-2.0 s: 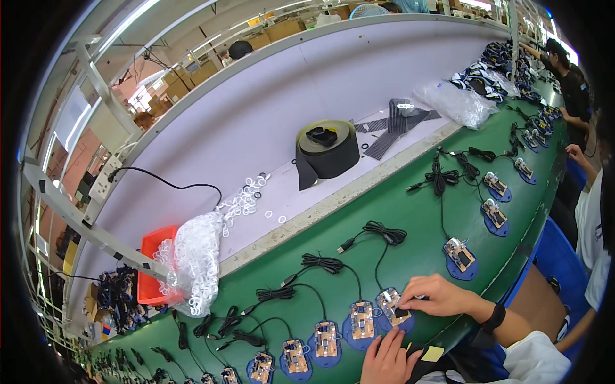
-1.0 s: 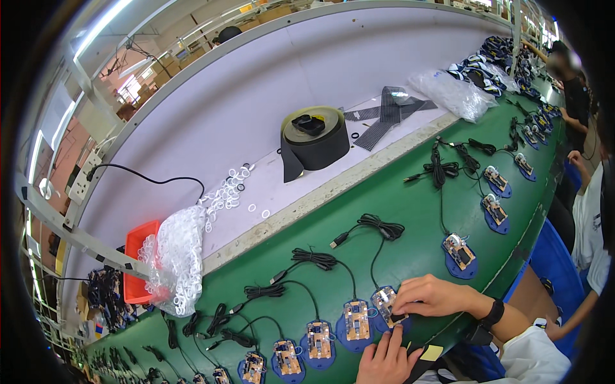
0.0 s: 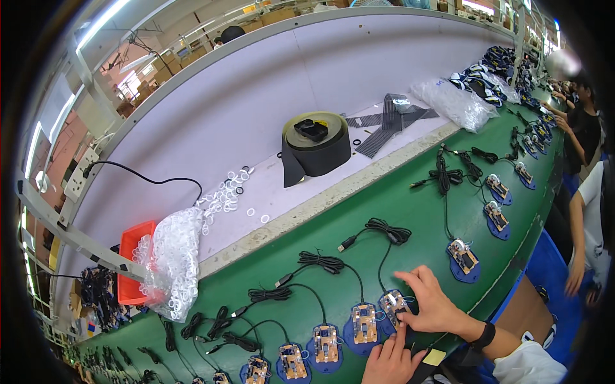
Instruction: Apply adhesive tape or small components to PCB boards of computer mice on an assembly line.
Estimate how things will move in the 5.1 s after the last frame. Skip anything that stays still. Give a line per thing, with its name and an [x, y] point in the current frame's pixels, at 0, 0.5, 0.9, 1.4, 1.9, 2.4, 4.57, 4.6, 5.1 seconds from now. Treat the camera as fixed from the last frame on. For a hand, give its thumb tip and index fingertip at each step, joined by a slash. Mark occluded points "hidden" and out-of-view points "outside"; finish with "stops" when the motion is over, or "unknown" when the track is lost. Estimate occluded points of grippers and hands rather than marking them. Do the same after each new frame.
black adhesive pad sheet with yellow backing: [429, 367] [417, 369] [383, 373] [400, 371] [401, 370] outside [394, 381] [394, 383] outside
blue mouse base with circuit board: [364, 325] [364, 325] [364, 325] [364, 325] [358, 327] [361, 335] [352, 337] stops
white scroll wheel: hidden [435, 279] [382, 303] [382, 302] [371, 305] hidden [346, 328] stops
white scroll wheel: hidden hidden hidden hidden hidden hidden [334, 312] [343, 322] hidden
small black adhesive pad: [402, 314] [437, 301] stops
left hand: [420, 355]/[402, 348] [409, 363]/[396, 354] [370, 361]/[351, 352] [392, 358]/[372, 351] [393, 360]/[374, 353] [306, 383]/[293, 381] [381, 383]/[367, 376] outside/[367, 376] outside
right hand: [399, 314]/[396, 277] [420, 304]/[415, 275] [380, 316]/[369, 307] [379, 315]/[372, 302] [372, 314]/[364, 300] [374, 341]/[365, 316] [332, 308]/[323, 300] [348, 328]/[337, 320] outside/[345, 379]

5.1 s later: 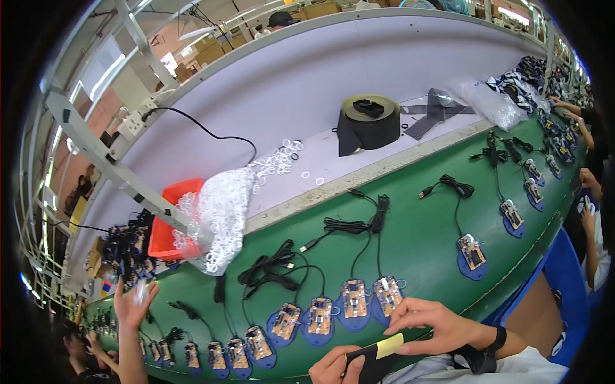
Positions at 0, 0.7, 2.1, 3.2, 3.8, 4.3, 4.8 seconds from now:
black adhesive pad sheet with yellow backing: [375, 360] [369, 366] [420, 354] [426, 355] [395, 348] [410, 347] [412, 350]
blue mouse base with circuit board: [355, 302] [355, 302] [355, 302] [355, 302] [372, 292] [378, 294] [387, 298]
white scroll wheel: hidden hidden hidden hidden [430, 262] [414, 267] [398, 271]
left hand: [355, 353]/[354, 350] [345, 347]/[345, 356] [413, 339]/[399, 336] [405, 324]/[399, 316] [347, 304]/[344, 295] [224, 238]/[220, 235] [220, 236]/[217, 232]
right hand: [399, 352]/[386, 334] [374, 352]/[372, 345] [401, 303]/[396, 299] [416, 301]/[418, 266] [414, 277]/[410, 250] [382, 291]/[375, 282] [392, 279]/[388, 266]

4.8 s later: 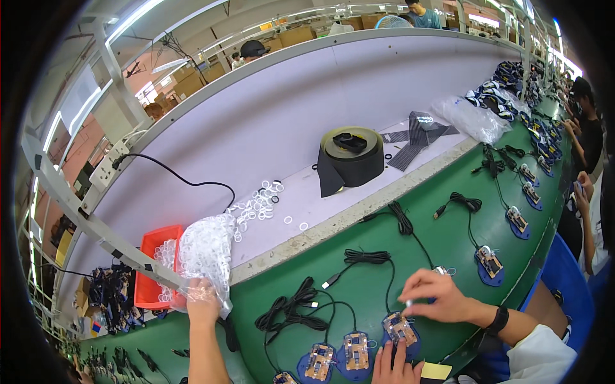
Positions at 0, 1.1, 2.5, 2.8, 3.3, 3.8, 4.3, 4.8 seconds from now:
black adhesive pad sheet with yellow backing: [433, 374] [392, 382] hidden hidden [450, 366] [435, 382] [433, 374] [471, 357]
blue mouse base with circuit board: [400, 331] [411, 329] [442, 309] stops
blue mouse base with circuit board: [319, 364] [328, 359] [356, 350] [384, 336] stops
white scroll wheel: [408, 303] [406, 316] hidden [442, 294] stops
white scroll wheel: hidden hidden hidden [352, 248] [484, 297] [482, 292] [481, 287] [479, 283]
left hand: [210, 286]/[206, 282] [191, 303]/[189, 297] [381, 378]/[368, 380] [426, 373]/[416, 373] [445, 357]/[439, 357] [423, 369]/[419, 371] [376, 367]/[373, 369] [267, 339]/[263, 342]
right hand: [406, 314]/[400, 301] [405, 330]/[398, 309] [283, 215]/[279, 208] [353, 248]/[354, 251] [475, 301]/[465, 296] [436, 368]/[429, 362] [438, 353]/[437, 349] [465, 295]/[461, 291]

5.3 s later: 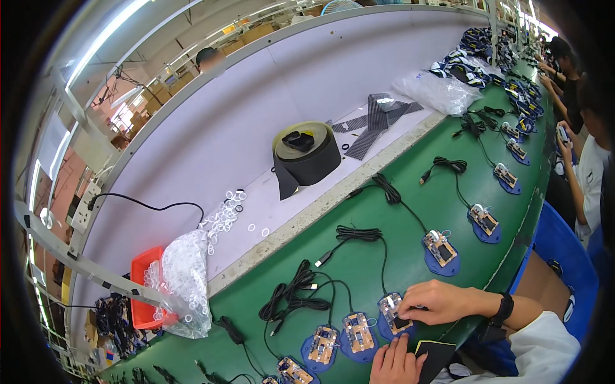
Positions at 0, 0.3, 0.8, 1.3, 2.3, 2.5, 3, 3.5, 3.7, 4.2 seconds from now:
black adhesive pad sheet with yellow backing: [434, 358] [434, 356] [435, 352] [439, 351] [404, 362] [405, 360] [378, 374] outside outside outside
blue mouse base with circuit board: [358, 334] [358, 334] [358, 334] [358, 334] [379, 321] [383, 319] [376, 322] stops
small black adhesive pad: [402, 322] [403, 320] [398, 317] [396, 318] hidden hidden hidden [388, 332] stops
left hand: [420, 356]/[407, 354] [422, 353]/[408, 351] [422, 352]/[407, 344] [425, 350]/[410, 343] [391, 364]/[378, 361] [392, 364]/[380, 360] [360, 379]/[353, 377] outside outside outside
right hand: [406, 318]/[401, 315] [408, 319]/[403, 317] [405, 316]/[404, 297] [410, 313]/[410, 276] [376, 321]/[359, 305] [380, 321]/[362, 304] [367, 336]/[355, 301] outside outside outside

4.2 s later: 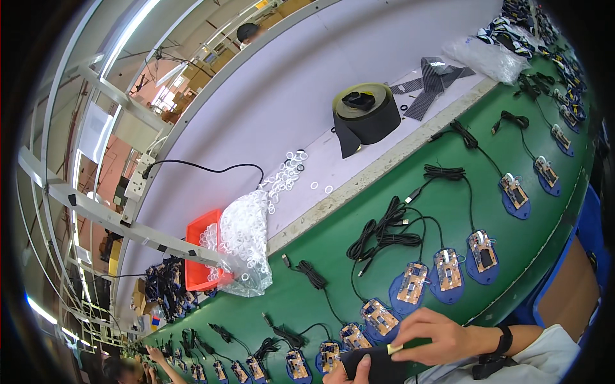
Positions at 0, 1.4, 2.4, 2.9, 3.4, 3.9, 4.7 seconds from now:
black adhesive pad sheet with yellow backing: [377, 366] [471, 320] [454, 337] [371, 367] [337, 373] [303, 381] outside
blue mouse base with circuit board: [448, 272] [448, 272] [456, 264] [489, 229] stops
blue mouse base with circuit board: [411, 285] [411, 285] [411, 285] [411, 285] [411, 285] [422, 292] hidden
blue mouse base with circuit board: [380, 318] [380, 318] [380, 318] [391, 309] [389, 294] stops
blue mouse base with circuit board: [355, 339] [355, 339] [355, 339] [374, 330] [359, 327] [350, 332] [350, 332]
blue mouse base with circuit board: [330, 357] [330, 357] [330, 357] [333, 340] [342, 332] stops
blue mouse base with circuit board: [298, 366] [298, 366] [298, 366] [298, 366] [284, 354] [271, 351] [271, 351]
white scroll wheel: [446, 256] [446, 256] [455, 251] [482, 218] stops
left hand: [360, 356]/[358, 353] [464, 318]/[452, 302] [446, 340]/[433, 332] [360, 358]/[339, 348] [323, 365]/[314, 360] [287, 368]/[283, 366] [255, 373]/[257, 373]
right hand: [402, 359]/[396, 357] [456, 282]/[450, 275] [455, 281]/[448, 257] [401, 338]/[380, 321] [375, 348]/[353, 328] [432, 299]/[425, 274] unknown

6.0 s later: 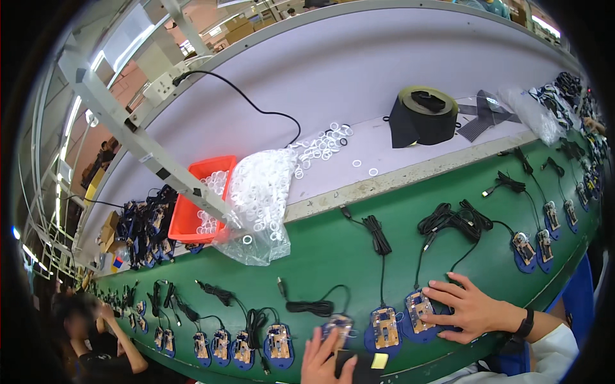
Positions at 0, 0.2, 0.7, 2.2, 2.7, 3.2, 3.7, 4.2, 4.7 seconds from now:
black adhesive pad sheet with yellow backing: [362, 368] [351, 366] [388, 354] [464, 361] [464, 360] [463, 361] [424, 370] [415, 367] [444, 355]
blue mouse base with circuit board: hidden hidden [444, 307] [462, 300] [462, 308] [462, 308] [473, 300] stops
blue mouse base with circuit board: [421, 313] [409, 318] [421, 313] stops
blue mouse base with circuit board: [385, 329] [385, 329] [358, 328] [380, 324] stops
blue mouse base with circuit board: [337, 331] [316, 336] [332, 331] stops
white scroll wheel: hidden hidden hidden [401, 225] [459, 296] [466, 293] [473, 288] stops
left hand: [351, 359]/[347, 338] [336, 360]/[329, 344] [378, 354]/[369, 329] [457, 371]/[456, 355] [458, 356]/[449, 338] [458, 355]/[456, 338] [420, 357]/[415, 348] [397, 350]/[395, 353] [428, 346]/[424, 346]
right hand: [441, 335]/[424, 318] [432, 341]/[409, 324] [437, 335]/[426, 306] [408, 234]/[393, 215] [460, 307]/[456, 292] [461, 305]/[459, 291] [442, 360]/[443, 347] [447, 371]/[445, 369] [463, 340]/[463, 327]

